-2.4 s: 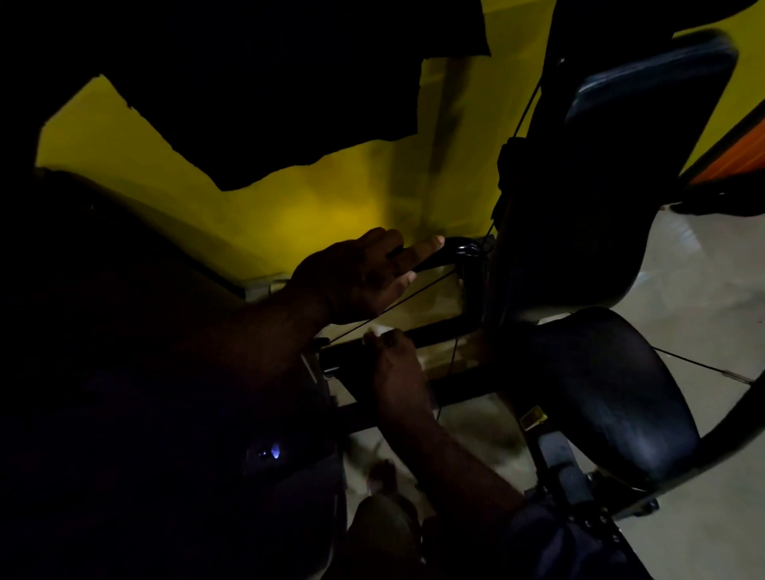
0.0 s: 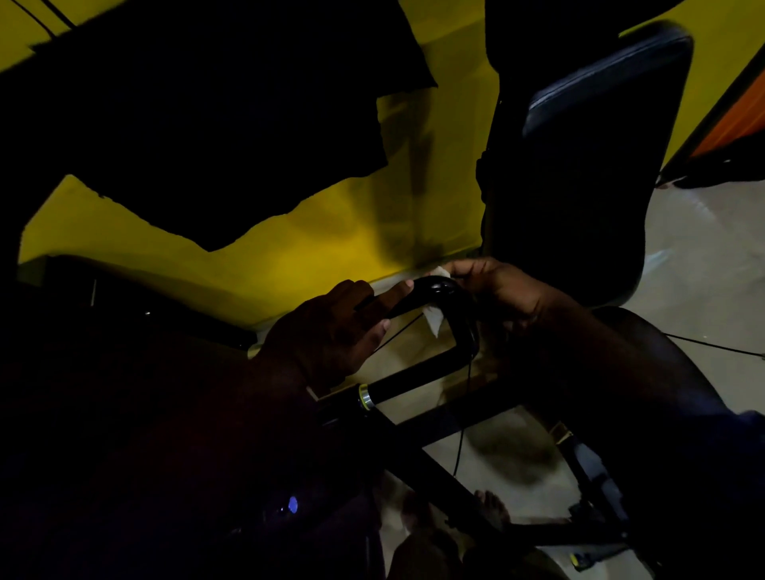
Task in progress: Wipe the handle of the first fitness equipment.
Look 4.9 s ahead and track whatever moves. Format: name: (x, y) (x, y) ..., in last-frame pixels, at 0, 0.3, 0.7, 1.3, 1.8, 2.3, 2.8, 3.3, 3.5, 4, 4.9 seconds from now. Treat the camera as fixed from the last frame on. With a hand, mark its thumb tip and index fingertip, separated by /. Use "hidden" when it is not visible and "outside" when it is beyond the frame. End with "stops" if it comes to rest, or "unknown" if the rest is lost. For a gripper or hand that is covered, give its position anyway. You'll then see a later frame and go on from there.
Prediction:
white cleaning wipe: hidden (466, 295) (479, 332) (455, 377) (445, 365) (476, 316) (458, 345) (438, 362) (361, 388) (440, 403) (456, 269)

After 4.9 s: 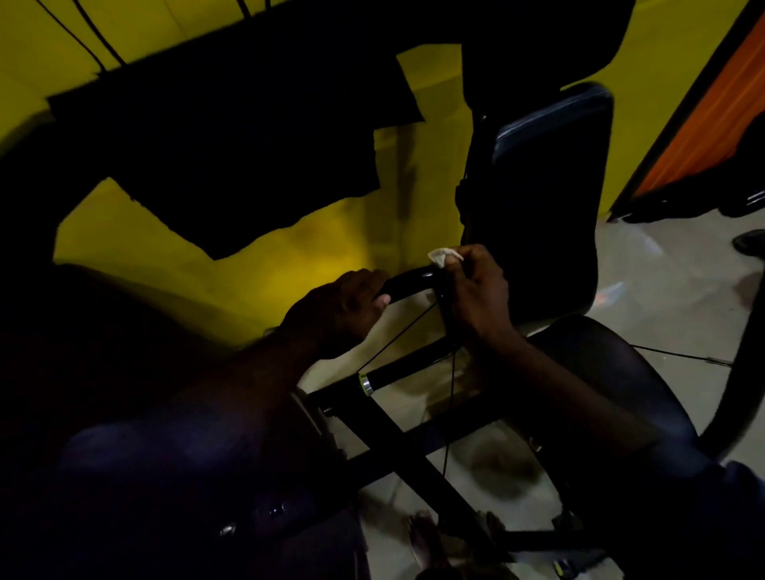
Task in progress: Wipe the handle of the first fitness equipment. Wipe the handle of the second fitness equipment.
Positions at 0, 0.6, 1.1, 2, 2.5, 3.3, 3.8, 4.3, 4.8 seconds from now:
white cleaning wipe: (445, 256) outside hidden hidden hidden outside outside outside outside
left hand: (385, 295)/(379, 281) (739, 404)/(734, 382) unknown
right hand: (455, 255)/(452, 262) outside unknown

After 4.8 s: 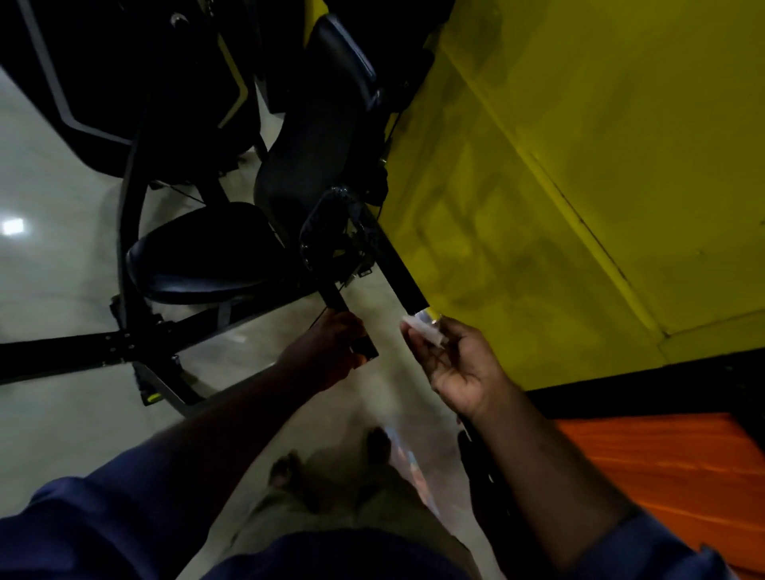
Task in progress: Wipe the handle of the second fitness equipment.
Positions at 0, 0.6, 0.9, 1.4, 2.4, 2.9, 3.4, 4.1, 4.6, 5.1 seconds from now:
white cleaning wipe: (423, 328) (430, 310) (431, 334) (429, 311) (359, 234) (340, 203) (371, 236) (383, 227) (432, 311) (378, 276)
left hand: (359, 367)/(358, 342) (358, 369)/(358, 341) (360, 365)/(361, 341) (364, 360)/(361, 344) (372, 338)/(367, 341) (371, 328)/(358, 311) (379, 294)/(368, 284) (443, 307)/(400, 276) (434, 314)/(395, 290) (407, 302)/(385, 287)
right hand: (429, 319)/(410, 318) (433, 333)/(437, 324) (429, 341)/(440, 333) (446, 322)/(431, 302) (371, 231)/(358, 239) (359, 208)/(347, 220) (373, 228)/(363, 239) (385, 232)/(375, 222) (431, 312)/(431, 304) (404, 260)/(383, 286)

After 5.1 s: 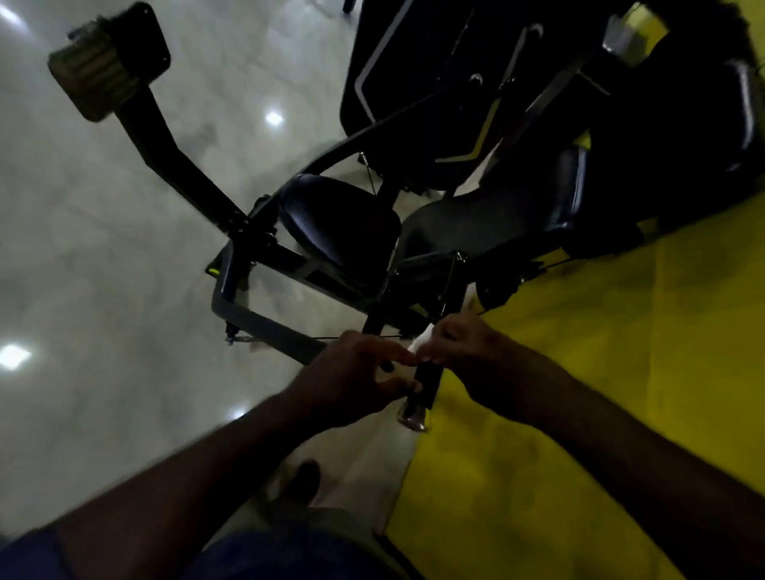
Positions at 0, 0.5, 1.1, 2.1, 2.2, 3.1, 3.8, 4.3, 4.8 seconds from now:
white cleaning wipe: (421, 342) (442, 264) (434, 259) (386, 273) (377, 275) (363, 322) (383, 325) (383, 348) (371, 305)
left hand: (418, 384)/(416, 354) (379, 340)/(378, 318) (369, 330)/(357, 312) (334, 342)/(335, 324) (318, 335)/(321, 316) (315, 360)/(332, 337) (331, 359)/(348, 337) (343, 357)/(357, 342) (354, 348)/(356, 347)
right hand: (454, 353)/(416, 354) (466, 267)/(445, 275) (442, 249)/(434, 258) (391, 261)/(389, 268) (385, 267)/(384, 272) (362, 350)/(355, 332) (382, 327)/(385, 323) (379, 345)/(378, 344) (386, 319)/(387, 308)

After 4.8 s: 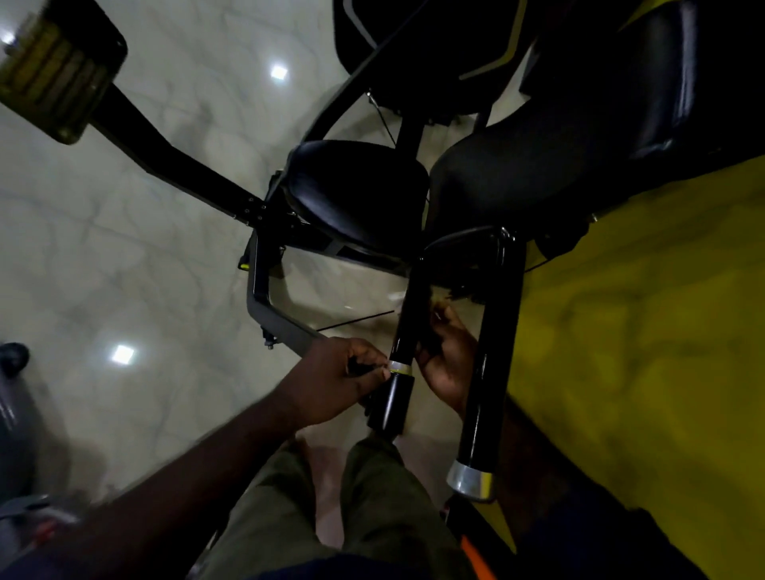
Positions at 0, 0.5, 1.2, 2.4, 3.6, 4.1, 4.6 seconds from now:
white cleaning wipe: (400, 301) (444, 230) (451, 227) (445, 269) hidden (395, 293) (399, 261)
left hand: (385, 371)/(388, 368) (403, 313)/(404, 293) (422, 289)/(418, 265) (416, 314)/(420, 303) (352, 387)/(369, 362) (331, 392)/(353, 355) (325, 388)/(351, 352)
right hand: (422, 317)/(421, 300) (470, 229)/(451, 230) (465, 230)/(457, 237) (460, 259)/(443, 258) (463, 443)/(431, 404) (407, 315)/(395, 298) (406, 286)/(397, 265)

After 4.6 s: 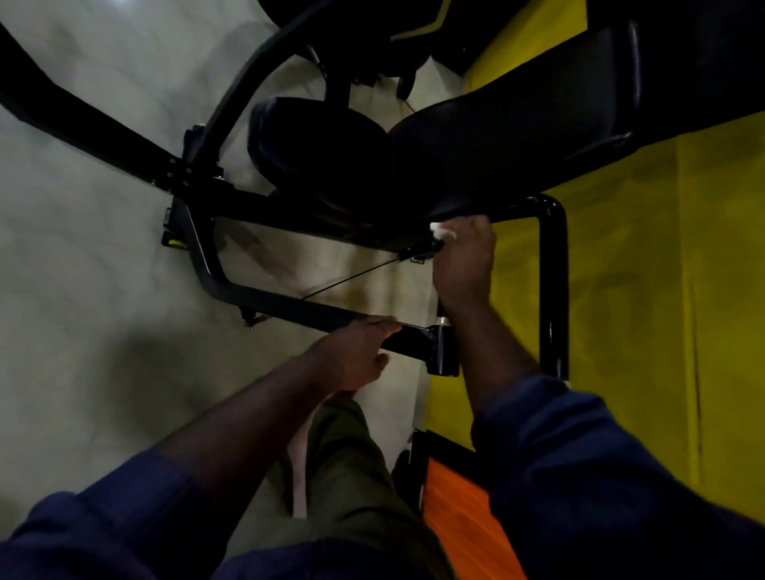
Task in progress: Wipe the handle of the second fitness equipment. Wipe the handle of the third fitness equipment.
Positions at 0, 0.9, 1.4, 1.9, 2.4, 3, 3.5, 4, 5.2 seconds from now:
white cleaning wipe: (441, 231) (463, 291) (450, 305) (338, 223) hidden hidden hidden outside outside
left hand: (387, 353)/(398, 317) (408, 335)/(412, 316) (413, 337)/(416, 325) (270, 255)/(283, 237) unknown
right hand: (450, 253)/(438, 235) (476, 293)/(467, 287) (454, 312)/(457, 295) (327, 219)/(323, 212) unknown

